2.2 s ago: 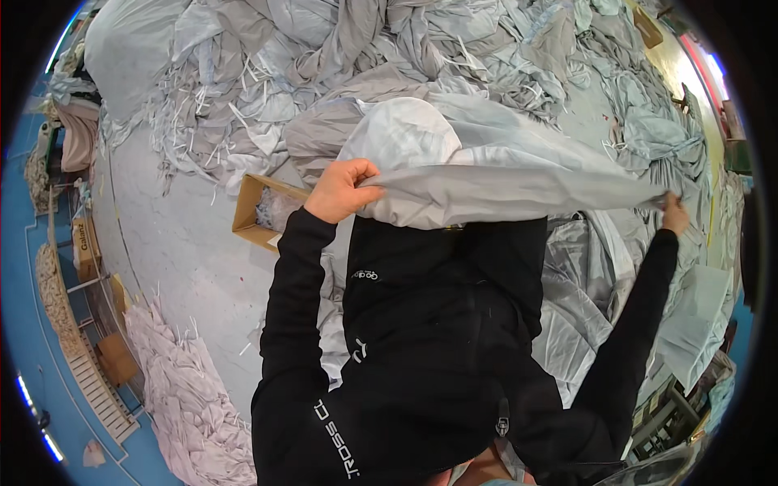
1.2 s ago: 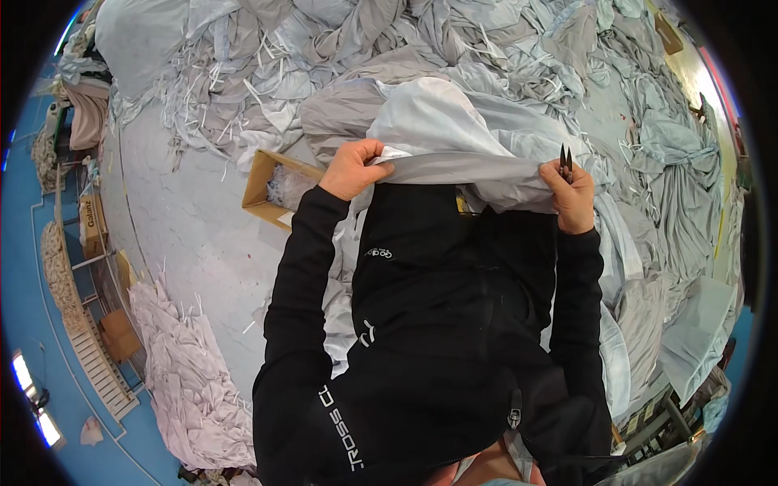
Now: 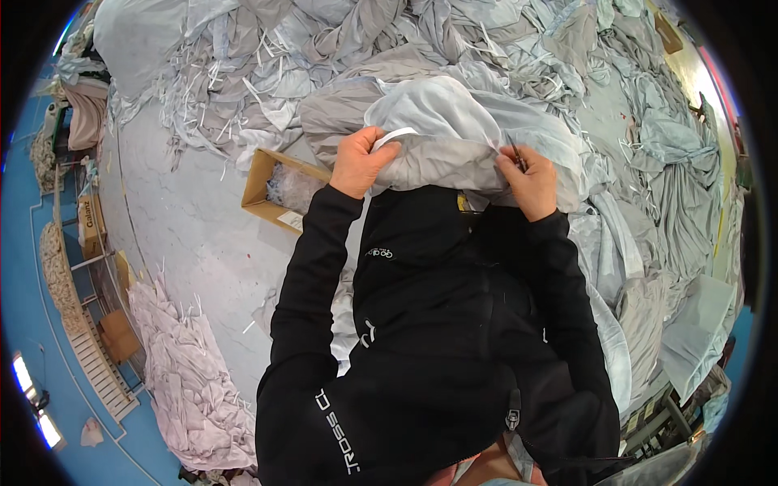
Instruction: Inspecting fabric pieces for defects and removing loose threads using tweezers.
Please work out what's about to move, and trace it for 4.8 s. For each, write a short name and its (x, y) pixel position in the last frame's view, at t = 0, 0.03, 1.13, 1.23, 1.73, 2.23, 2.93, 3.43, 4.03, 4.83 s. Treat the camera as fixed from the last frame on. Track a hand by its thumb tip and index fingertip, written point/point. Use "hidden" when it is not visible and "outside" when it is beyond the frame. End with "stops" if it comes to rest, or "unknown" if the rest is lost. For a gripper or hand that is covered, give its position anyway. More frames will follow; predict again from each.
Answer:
grey and pale blue fabric piece: (444, 140) (442, 140) (556, 158) (535, 154) (433, 158) (452, 152) (430, 145) (416, 151) (423, 142) (433, 154)
small black thread snips: (519, 158) (519, 159) (701, 228) (700, 231) (509, 150) (516, 161) (457, 150) stops
left hand: (397, 147)/(396, 144) (398, 145)/(397, 143) (405, 87)/(411, 88) (343, 85)/(351, 88) (358, 151)/(354, 145) (430, 147)/(431, 134) (397, 127)/(402, 133) (352, 136)/(350, 135) (406, 153)/(399, 137) (416, 133)/(415, 139)
right hand: (499, 151)/(500, 149) (499, 149)/(502, 142) (681, 215)/(687, 217) (673, 211)/(678, 208) (494, 150)/(497, 144) (512, 166)/(512, 139) (446, 156)/(446, 135) stops

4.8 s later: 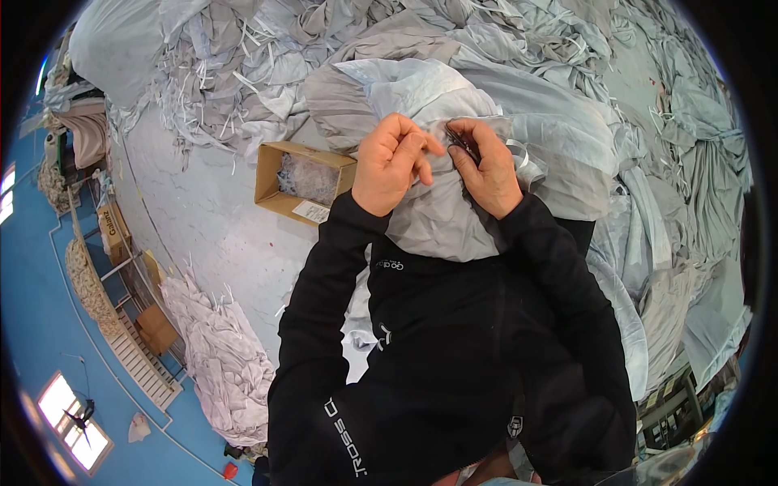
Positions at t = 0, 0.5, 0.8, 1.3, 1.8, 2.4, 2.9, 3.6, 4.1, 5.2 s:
grey and pale blue fabric piece: (440, 158) (423, 154) (425, 156) (440, 127) (415, 149) (415, 154) (424, 153) (420, 154) (417, 138) (420, 135)
small black thread snips: (463, 145) (458, 147) (461, 148) (461, 141) (445, 142) (450, 141) (454, 141) (449, 149) (427, 162) (427, 159)
left hand: (417, 138)/(417, 145) (393, 146)/(390, 144) (397, 161)/(391, 165) (424, 145)/(427, 159) (374, 150)/(373, 150) (288, 166)/(279, 155) (416, 167)/(403, 153) (391, 158)/(394, 162) (391, 165)/(390, 170) (408, 169)/(402, 161)
right hand: (455, 150)/(456, 126) (451, 153)/(449, 129) (452, 156)/(451, 130) (450, 153)/(445, 129) (433, 146)/(427, 124) (437, 146)/(434, 126) (438, 146)/(436, 125) (439, 156)/(434, 129) (434, 175)/(426, 147) (440, 168)/(434, 148)

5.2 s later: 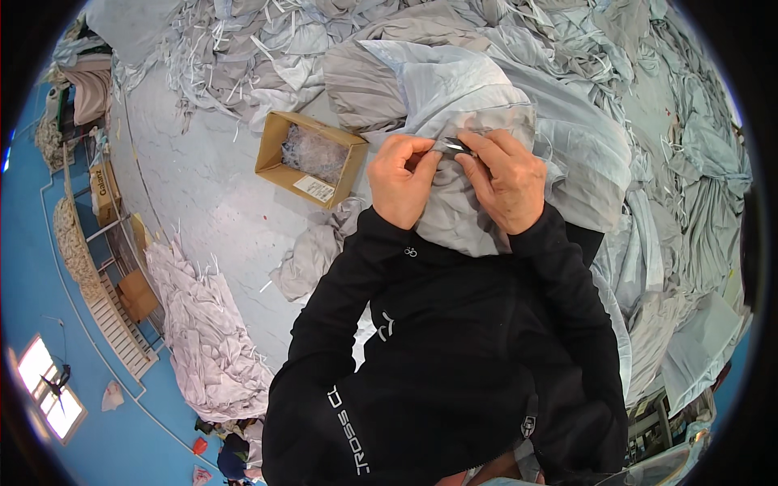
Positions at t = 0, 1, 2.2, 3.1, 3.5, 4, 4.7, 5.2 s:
grey and pale blue fabric piece: (452, 122) (451, 120) (450, 144) (468, 119) (472, 130) (475, 132) (471, 120) (469, 139)
small black thread snips: (458, 146) (448, 150) (531, 139) (491, 143) (503, 153) (507, 149) (469, 139) (503, 165)
left hand: (434, 154)/(429, 144) (431, 152)/(430, 152) (283, 157)/(274, 150) (458, 144)/(460, 133) (454, 134)/(452, 129) (461, 134)/(460, 129) (447, 126)/(445, 131) (321, 130)/(322, 131)
right hand: (469, 158)/(468, 137) (465, 162)/(459, 141) (522, 141)/(527, 122) (473, 148)/(478, 151) (482, 157)/(486, 159) (495, 146)/(495, 139) (474, 151)/(481, 136) (494, 166)/(500, 149)

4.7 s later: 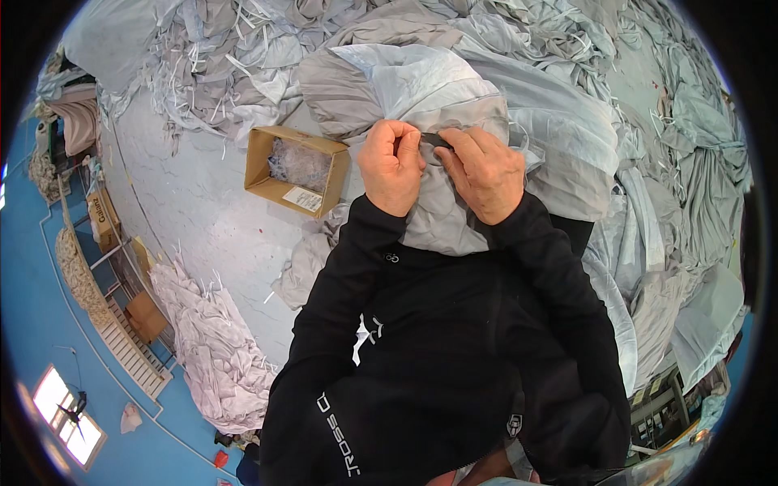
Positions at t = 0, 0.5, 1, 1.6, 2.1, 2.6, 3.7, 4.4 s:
grey and pale blue fabric piece: (438, 122) (437, 141) (432, 140) (458, 150) (469, 145) (480, 152) (426, 153) (446, 145)
small black thread snips: (438, 141) (475, 164) (508, 114) (589, 141) (572, 140) (598, 167) (517, 212) (492, 193)
left hand: (415, 130)/(414, 135) (295, 147)/(297, 147) (338, 154)/(332, 140) (423, 153)/(411, 121) (443, 139)/(436, 113) (438, 138)/(455, 98) (353, 171)/(353, 156) (429, 179)/(427, 178)
right hand: (445, 152)/(449, 136) (466, 165)/(470, 147) (493, 116)/(496, 111) (570, 129)/(571, 127) (562, 135)/(572, 144) (580, 159)/(581, 155) (534, 209)/(520, 199) (492, 210)/(495, 183)

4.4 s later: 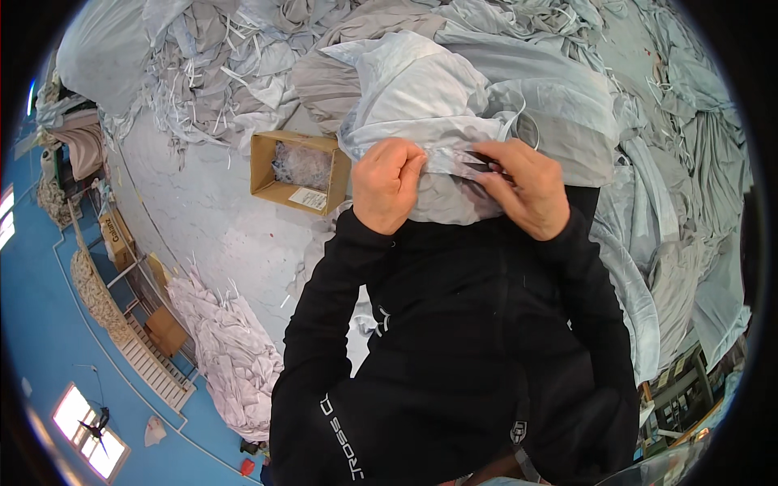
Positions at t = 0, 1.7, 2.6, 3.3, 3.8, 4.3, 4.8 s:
grey and pale blue fabric piece: (432, 122) (438, 108) (443, 110) stops
small black thread snips: (484, 164) (509, 155) (498, 147) (506, 174) (480, 174) (480, 170) (492, 168)
left hand: (420, 158)/(417, 157) (464, 160)/(471, 151) (462, 163)/(464, 160) (457, 174)/(455, 172) (459, 174)/(457, 172) unknown
right hand: (487, 182)/(485, 153) (494, 157)/(508, 141) (484, 161)/(488, 169) (508, 184)/(513, 162) (488, 187)/(491, 167) (492, 183)/(493, 165) (501, 180)/(504, 163)

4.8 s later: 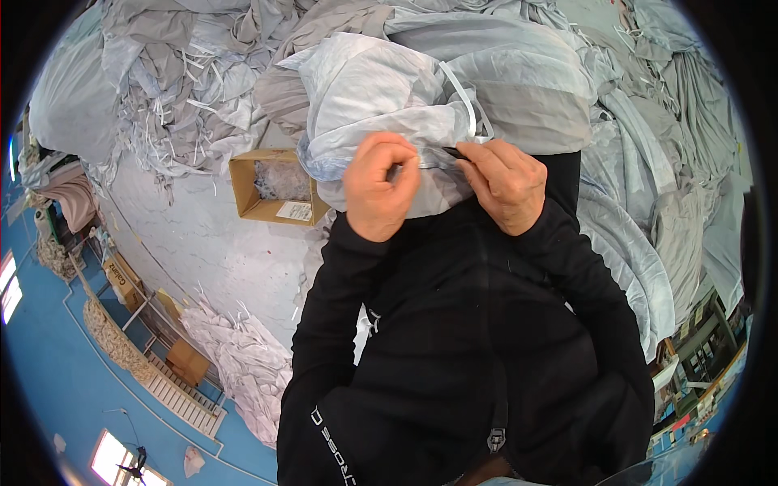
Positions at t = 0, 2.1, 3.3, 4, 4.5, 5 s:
grey and pale blue fabric piece: (395, 109) outside (465, 71) (461, 71) (459, 75) (469, 76)
small black thread snips: (456, 153) hidden (554, 118) (538, 131) (513, 157) (511, 153)
left hand: (409, 162)/(408, 161) (102, 205)/(92, 202) (507, 132)/(488, 120) (492, 135)/(487, 141) (486, 147)/(480, 153) (493, 158)/(485, 162)

